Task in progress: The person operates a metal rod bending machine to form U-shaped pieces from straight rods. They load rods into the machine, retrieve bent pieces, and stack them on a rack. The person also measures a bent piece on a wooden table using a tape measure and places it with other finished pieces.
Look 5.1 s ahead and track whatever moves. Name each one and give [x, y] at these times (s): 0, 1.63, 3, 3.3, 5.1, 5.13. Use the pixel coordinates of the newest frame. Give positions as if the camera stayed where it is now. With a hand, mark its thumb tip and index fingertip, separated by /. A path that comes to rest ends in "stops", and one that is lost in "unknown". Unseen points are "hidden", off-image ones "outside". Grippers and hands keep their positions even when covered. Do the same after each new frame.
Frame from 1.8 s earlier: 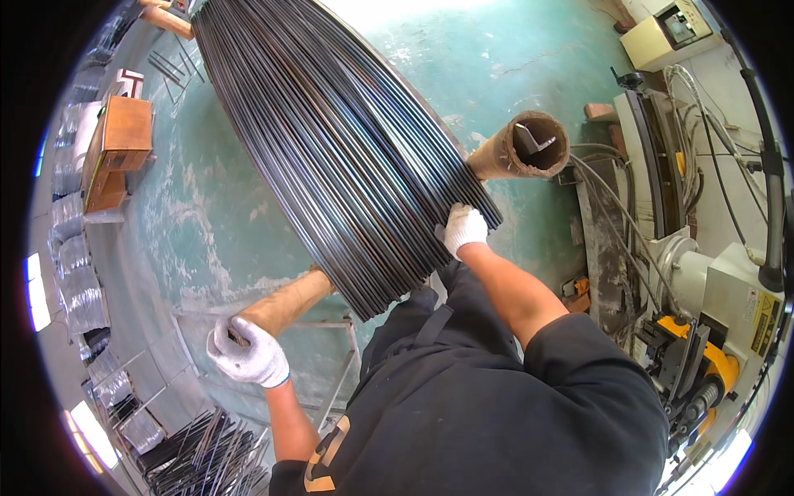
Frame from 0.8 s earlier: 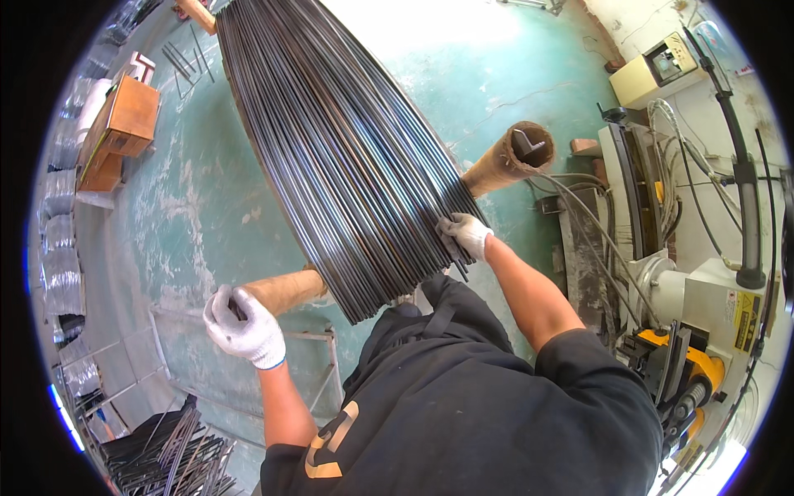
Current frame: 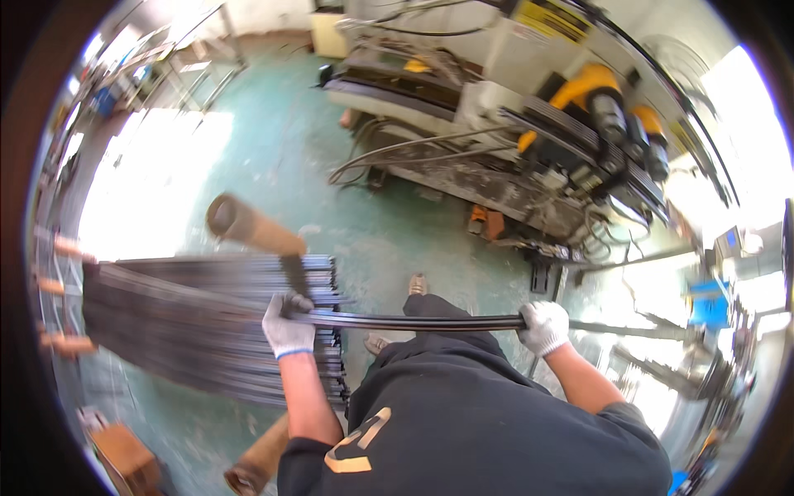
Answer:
bundle of dark metal rods: [372, 322] [553, 140] [583, 162] [574, 166] [594, 169] [594, 169]
left hand: [277, 292]/[290, 294] [413, 57]/[423, 64] [418, 68]/[427, 69] [472, 81]/[480, 85] [273, 65]/[289, 67] [277, 72]/[293, 75]
right hand: [523, 325]/[528, 317] [633, 179]/[629, 173] [620, 204]/[607, 201] [601, 208]/[590, 209] [521, 222]/[518, 229] [523, 224]/[521, 231]

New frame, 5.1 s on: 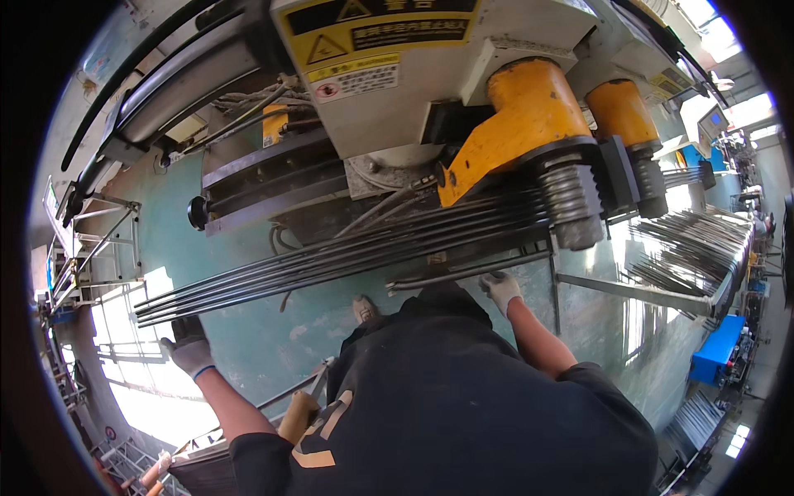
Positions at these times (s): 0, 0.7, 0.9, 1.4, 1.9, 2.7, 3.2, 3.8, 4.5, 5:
bundle of dark metal rods: [540, 208] [540, 208] [540, 208] [540, 208] [574, 184] [615, 197] [619, 203] [620, 200] [618, 202] [643, 224]
left hand: [161, 337]/[170, 313] [289, 285]/[308, 273] [309, 282]/[331, 273] [227, 274]/[249, 241] [123, 246]/[150, 212] unknown
right hand: [483, 275]/[484, 278] [510, 280]/[510, 287] [522, 303]/[521, 309] [666, 219]/[668, 218] [664, 155]/[683, 149] unknown

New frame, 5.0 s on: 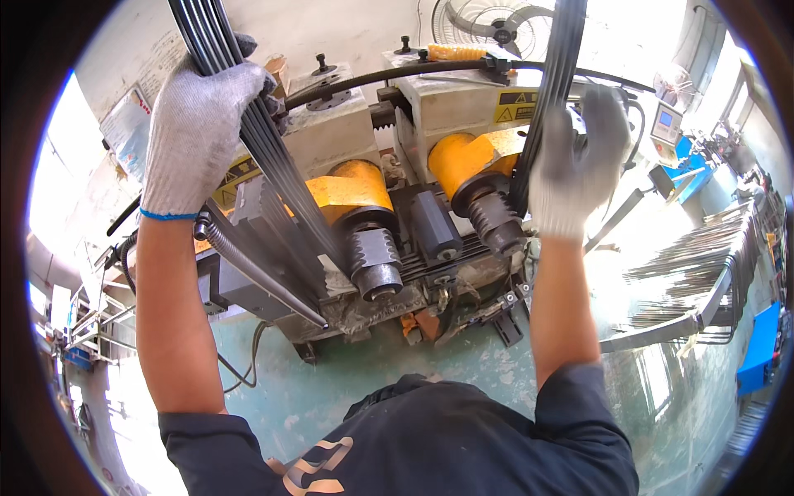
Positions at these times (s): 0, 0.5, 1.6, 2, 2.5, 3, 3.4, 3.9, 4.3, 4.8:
bundle of dark metal rods: [434, 257] [441, 256] [434, 439] hidden hidden hidden hidden hidden hidden outside
left hand: [257, 66]/[250, 56] [239, 79]/[242, 82] outside unknown
right hand: [564, 107]/[588, 97] [470, 274]/[472, 250] [461, 316]/[453, 303] outside outside outside outside outside outside outside

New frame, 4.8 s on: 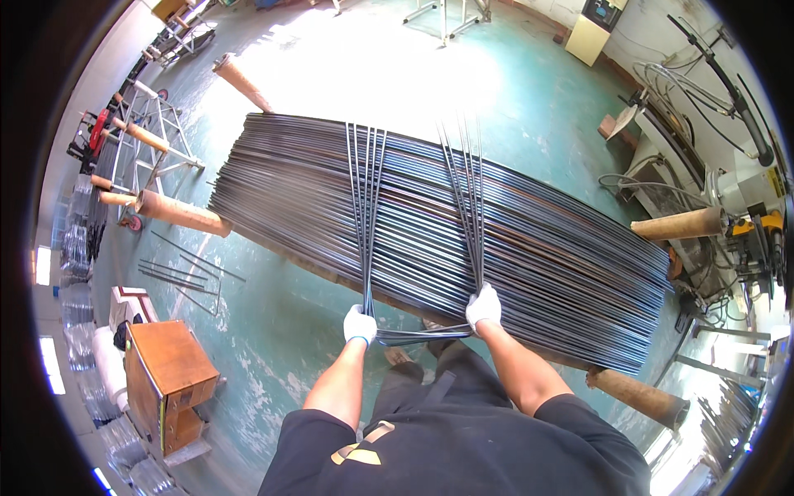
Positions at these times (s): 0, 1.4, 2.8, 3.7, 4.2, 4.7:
bundle of dark metal rods: [424, 335] [271, 362] stops
U-shaped dark metal rod: hidden [232, 383] [153, 373] stops
left hand: [366, 314]/[366, 310] [226, 399]/[225, 399] [160, 401]/[164, 404] [153, 382]/[153, 382] stops
right hand: [473, 294]/[481, 287] [200, 328]/[202, 325] [137, 361]/[139, 357] [139, 356]/[138, 353] stops

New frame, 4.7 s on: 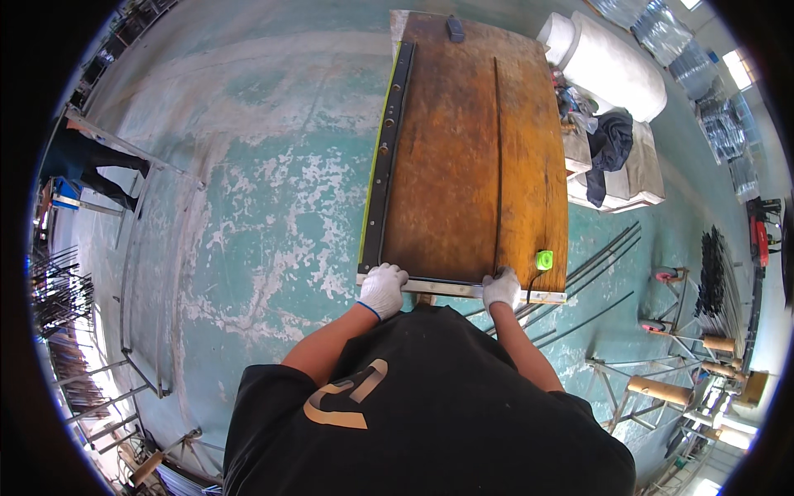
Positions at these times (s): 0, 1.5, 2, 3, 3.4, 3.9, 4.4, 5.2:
U-shaped dark metal rod: [444, 280] [457, 271] [447, 281] [451, 280] [436, 282] [303, 423] [266, 488] outside
left hand: [398, 287]/[402, 284] [423, 271]/[427, 266] [406, 284]/[408, 280] [403, 277]/[406, 274] [381, 291]/[380, 287] [218, 402]/[226, 390] [201, 486]/[201, 481] outside
right hand: [490, 277]/[499, 271] [492, 270]/[506, 258] [495, 270]/[503, 263] [511, 242]/[503, 248] [470, 243]/[461, 256] [298, 405]/[305, 397] [251, 473]/[254, 466] outside

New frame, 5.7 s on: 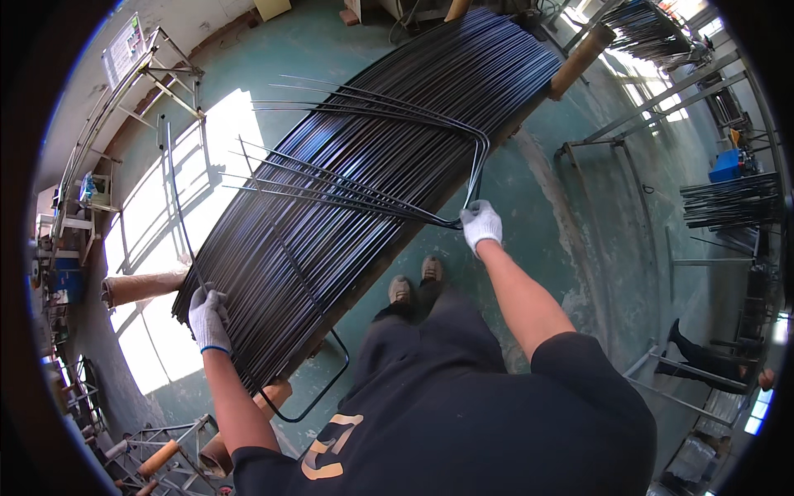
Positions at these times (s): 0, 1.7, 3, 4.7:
U-shaped dark metal rod: [474, 184] [496, 458] outside outside
left hand: [211, 289]/[212, 283] [488, 434]/[500, 428] outside outside
right hand: [463, 210]/[474, 206] [544, 452]/[544, 451] outside outside

